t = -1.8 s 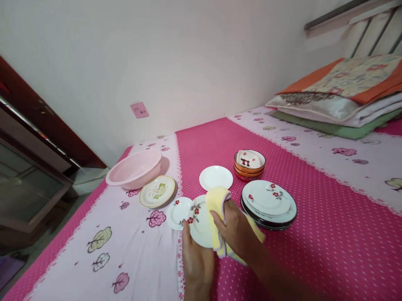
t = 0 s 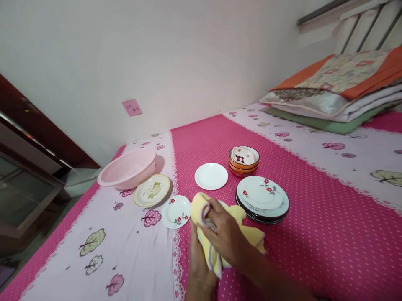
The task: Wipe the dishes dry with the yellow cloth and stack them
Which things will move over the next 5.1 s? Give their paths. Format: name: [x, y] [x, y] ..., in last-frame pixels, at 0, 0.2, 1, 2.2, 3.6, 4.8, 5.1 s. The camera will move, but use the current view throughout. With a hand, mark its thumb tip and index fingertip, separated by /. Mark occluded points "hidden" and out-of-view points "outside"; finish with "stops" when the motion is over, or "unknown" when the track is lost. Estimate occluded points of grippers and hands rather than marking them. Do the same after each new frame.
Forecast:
yellow cloth: [220, 232] [220, 243] [236, 199] [219, 232] [217, 242] [216, 244] [223, 247]
white plate with red flowers: [212, 222] [205, 220] [204, 228] [214, 246] [199, 229] [201, 230] [206, 247]
left hand: [199, 219]/[209, 215] [190, 218]/[198, 221] [181, 217]/[192, 206] [206, 227]/[213, 227] [189, 216]/[187, 210] [184, 215]/[187, 227] [197, 220]/[199, 229]
right hand: [206, 222]/[197, 217] [201, 251]/[191, 251] [232, 190]/[229, 184] [215, 209]/[214, 210] [201, 216]/[202, 214] [203, 219]/[200, 219] [206, 230]/[204, 229]

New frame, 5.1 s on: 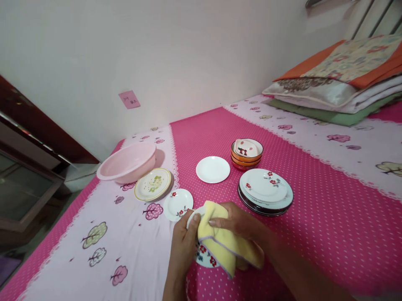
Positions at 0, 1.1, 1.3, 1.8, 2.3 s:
yellow cloth: [226, 238] [218, 238] [213, 240] [233, 238] [220, 239]
white plate with red flowers: [209, 239] [202, 225] [198, 223] [215, 238] [198, 215]
left hand: [200, 213]/[202, 221] [186, 209]/[191, 209] [180, 208]/[185, 208] [202, 216]/[206, 226] [181, 206]/[188, 208]
right hand: [209, 223]/[207, 222] [204, 215]/[200, 215] [202, 211]/[198, 214] [218, 224]/[215, 227] [204, 218]/[197, 213]

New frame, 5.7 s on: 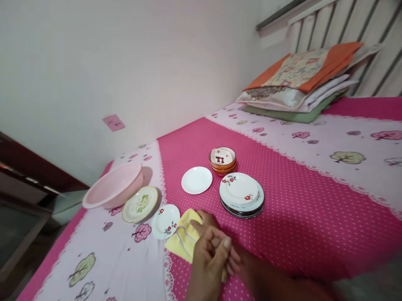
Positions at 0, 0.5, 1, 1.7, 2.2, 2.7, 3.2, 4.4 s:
yellow cloth: hidden [197, 246] [198, 248] [201, 245] [196, 244] [190, 242] [192, 236] [192, 256]
white plate with red flowers: [166, 221] [166, 221] [168, 223] [156, 230] [171, 229] [182, 228] [184, 238] [176, 231]
left hand: [230, 236]/[228, 244] [155, 234]/[150, 236] [161, 224]/[162, 225] [152, 233]/[150, 223] [158, 226]/[164, 215] [172, 225]/[182, 217] [174, 226]/[184, 215] [167, 229]/[177, 222]

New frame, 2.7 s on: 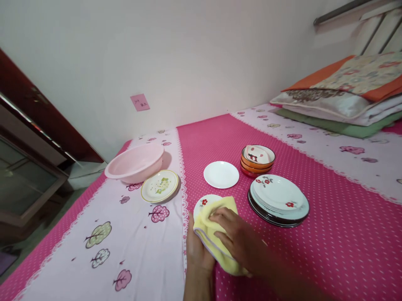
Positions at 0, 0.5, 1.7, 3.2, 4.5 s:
yellow cloth: [220, 234] [222, 228] [224, 249] [224, 217] [239, 227]
white plate with red flowers: [210, 217] [215, 228] [210, 219] [208, 225] [206, 225]
right hand: [219, 232]/[206, 222] [224, 216]/[213, 208] [218, 239]/[209, 239] [232, 215]/[224, 204] [244, 195]/[251, 205]

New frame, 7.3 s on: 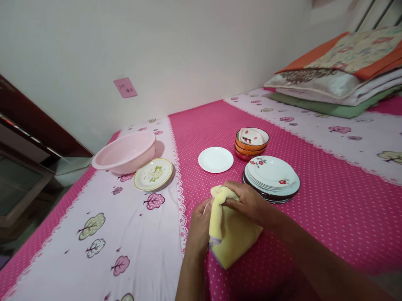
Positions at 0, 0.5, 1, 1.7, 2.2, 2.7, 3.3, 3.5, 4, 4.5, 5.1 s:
yellow cloth: [232, 227] [237, 232] [233, 228] [233, 226] [213, 228] [231, 226] [231, 222] [233, 225] [214, 225] [226, 207] [221, 210]
white plate with red flowers: hidden [213, 213] [208, 209] [209, 216] [196, 204] [213, 217] [212, 212] [215, 218] [198, 202] [213, 187] [208, 188]
left hand: [215, 198]/[222, 204] [221, 203]/[220, 220] [200, 197]/[205, 210] [205, 197]/[208, 202] [184, 195]/[189, 197] [198, 195]/[201, 205] [194, 195]/[197, 208] [198, 195]/[200, 211] [178, 199]/[186, 212] [208, 195]/[208, 200] [203, 196]/[203, 196]
right hand: [218, 199]/[225, 201] [221, 213]/[228, 213] [216, 205]/[216, 200] [219, 205]/[214, 204] [204, 203]/[201, 201] [216, 208]/[209, 205] [216, 202]/[210, 201] [218, 206]/[211, 203] [203, 209]/[195, 206] [218, 186]/[210, 185] [214, 189]/[207, 186]

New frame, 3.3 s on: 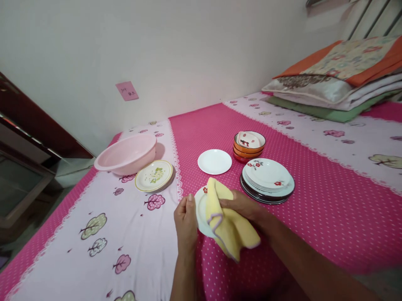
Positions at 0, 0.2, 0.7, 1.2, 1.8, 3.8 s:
yellow cloth: [229, 221] [230, 224] [213, 224] [224, 207] [219, 210] [221, 235]
white plate with red flowers: [210, 212] [214, 217] [198, 202] [212, 188] [208, 189] [199, 195]
left hand: [193, 195]/[197, 208] [198, 195]/[199, 210] [179, 199]/[186, 211] [207, 196]/[207, 201] [203, 196]/[202, 196] [186, 195]/[184, 195]
right hand: [214, 202]/[209, 201] [216, 206]/[210, 203] [202, 209]/[195, 206] [217, 186]/[209, 186] [212, 190]/[206, 187] [210, 211]/[211, 202]

